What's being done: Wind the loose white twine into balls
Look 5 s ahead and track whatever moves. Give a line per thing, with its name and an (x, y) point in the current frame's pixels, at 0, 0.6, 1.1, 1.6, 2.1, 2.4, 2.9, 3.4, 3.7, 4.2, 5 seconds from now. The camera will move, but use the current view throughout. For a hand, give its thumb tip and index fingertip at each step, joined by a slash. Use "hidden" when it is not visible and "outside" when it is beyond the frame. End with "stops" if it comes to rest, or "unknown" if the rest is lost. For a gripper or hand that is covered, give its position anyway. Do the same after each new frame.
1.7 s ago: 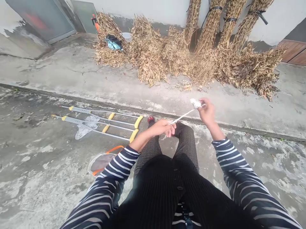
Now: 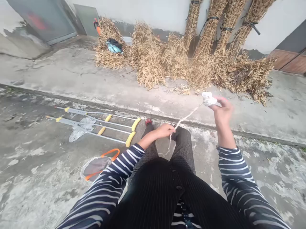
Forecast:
ball of white twine: (208, 99) (185, 112) (182, 120) (179, 126) (197, 106) (216, 98) (194, 103) (216, 89) (258, 74) outside (189, 109)
left hand: (177, 133)/(177, 134) (180, 118)/(180, 122) (176, 129)/(175, 133) (176, 114)/(176, 118) (180, 134)/(177, 139) (169, 132)/(166, 135) (183, 115)/(184, 109) (183, 122)/(185, 123) (178, 131)/(179, 133) (179, 111)/(180, 114) (181, 118)/(181, 116)
right hand: (207, 103)/(210, 99) (186, 115)/(189, 109) (188, 122)/(183, 117) (182, 130)/(181, 124) (196, 111)/(198, 106) (209, 103)/(215, 100) (193, 107)/(197, 101) (213, 94)/(218, 90) (250, 82)/(259, 76) outside (187, 114)/(192, 110)

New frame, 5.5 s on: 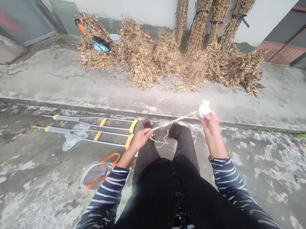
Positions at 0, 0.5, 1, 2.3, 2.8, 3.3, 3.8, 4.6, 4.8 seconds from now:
ball of white twine: (204, 109) (190, 109) (199, 104) (185, 106) (195, 102) (188, 106) (190, 106) stops
left hand: (154, 130)/(155, 134) (183, 118)/(183, 118) (171, 125)/(171, 131) (180, 113)/(180, 117) (177, 121)/(178, 118) (185, 112)/(185, 116) (182, 115)/(182, 119) (186, 113)/(187, 117) (183, 115)/(186, 117)
right hand: (202, 112)/(206, 110) (188, 113)/(192, 108) (197, 109)/(202, 105) (184, 111)/(188, 105) (192, 107)/(197, 101) (187, 111)/(191, 105) (188, 112)/(193, 105) stops

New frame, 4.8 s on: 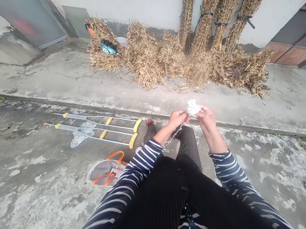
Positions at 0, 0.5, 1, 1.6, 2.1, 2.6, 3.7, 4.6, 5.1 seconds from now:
ball of white twine: (193, 108) (196, 107) (192, 107) (190, 110) (195, 107) (185, 112) (182, 124) (187, 113) (195, 104)
left hand: (186, 115)/(189, 118) (184, 119)/(188, 122) (185, 116)/(187, 120) (179, 116)/(183, 119) (185, 117)/(186, 120) (180, 117)/(183, 116) (180, 98)/(177, 104) (186, 117)/(185, 117) (176, 121)/(177, 120)
right hand: (193, 112)/(196, 107) (195, 111)/(199, 106) (191, 111)/(195, 106) (188, 113)/(192, 108) (194, 110)/(198, 106) (186, 115)/(190, 110) (190, 126)/(182, 122) (188, 118)/(188, 109) (193, 110)/(197, 103)

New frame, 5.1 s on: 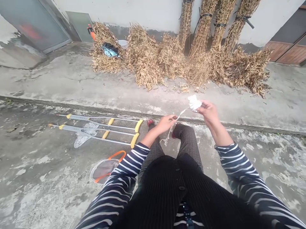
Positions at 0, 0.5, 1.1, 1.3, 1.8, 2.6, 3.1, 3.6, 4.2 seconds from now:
ball of white twine: (195, 103) (188, 104) (194, 104) (185, 116) (183, 120) (185, 119) (211, 91) (206, 96) (193, 109)
left hand: (176, 120)/(178, 120) (185, 116)/(186, 116) (178, 120)/(177, 126) (179, 109)/(177, 116) (177, 111)/(178, 113) (180, 120)/(183, 120) (173, 128)/(172, 131) (175, 118)/(176, 113) (186, 114)/(185, 118)
right hand: (193, 108)/(196, 102) (186, 110)/(189, 104) (197, 108)/(194, 103) (193, 117)/(185, 114) (184, 124)/(183, 114) (186, 124)/(184, 115) (209, 97)/(213, 89) (203, 102)/(204, 90) (192, 113)/(191, 103)

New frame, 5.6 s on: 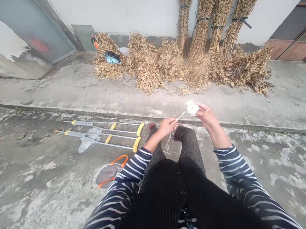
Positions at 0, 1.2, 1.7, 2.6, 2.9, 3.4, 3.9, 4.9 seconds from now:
ball of white twine: (192, 107) (195, 103) (195, 106) (190, 105) (189, 108) (184, 124) (194, 106) (187, 118)
left hand: (177, 122)/(179, 124) (180, 117)/(180, 116) (186, 113)/(184, 117) (190, 125)/(188, 129) (178, 124)/(176, 131) (178, 100)/(176, 104) (184, 131)/(182, 135) (184, 113)/(183, 117)
right hand: (191, 113)/(193, 105) (194, 107)/(195, 100) (194, 108)/(194, 105) (190, 108)/(188, 103) (193, 111)/(187, 106) (186, 129)/(183, 112) unknown

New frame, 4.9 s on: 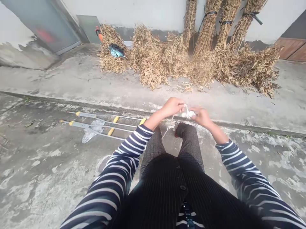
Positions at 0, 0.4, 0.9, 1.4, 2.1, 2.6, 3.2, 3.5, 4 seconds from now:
ball of white twine: (188, 114) (201, 99) (220, 66) (262, 23) (193, 95) (182, 120) (206, 89) (214, 77) (191, 100)
left hand: (185, 109)/(184, 113) (189, 116)/(187, 120) (183, 122)/(180, 126) (172, 125)/(173, 125) (183, 116)/(185, 119) (177, 101)/(175, 107) (178, 126)/(177, 131) (167, 118)/(168, 118) (184, 113)/(185, 117)
right hand: (190, 115)/(188, 111) (198, 103)/(201, 98) (215, 73)/(223, 66) (243, 40)/(257, 22) (192, 100)/(193, 94) (184, 123)/(182, 116) (203, 93)/(206, 88) (209, 83)/(211, 78) (190, 104)/(192, 100)

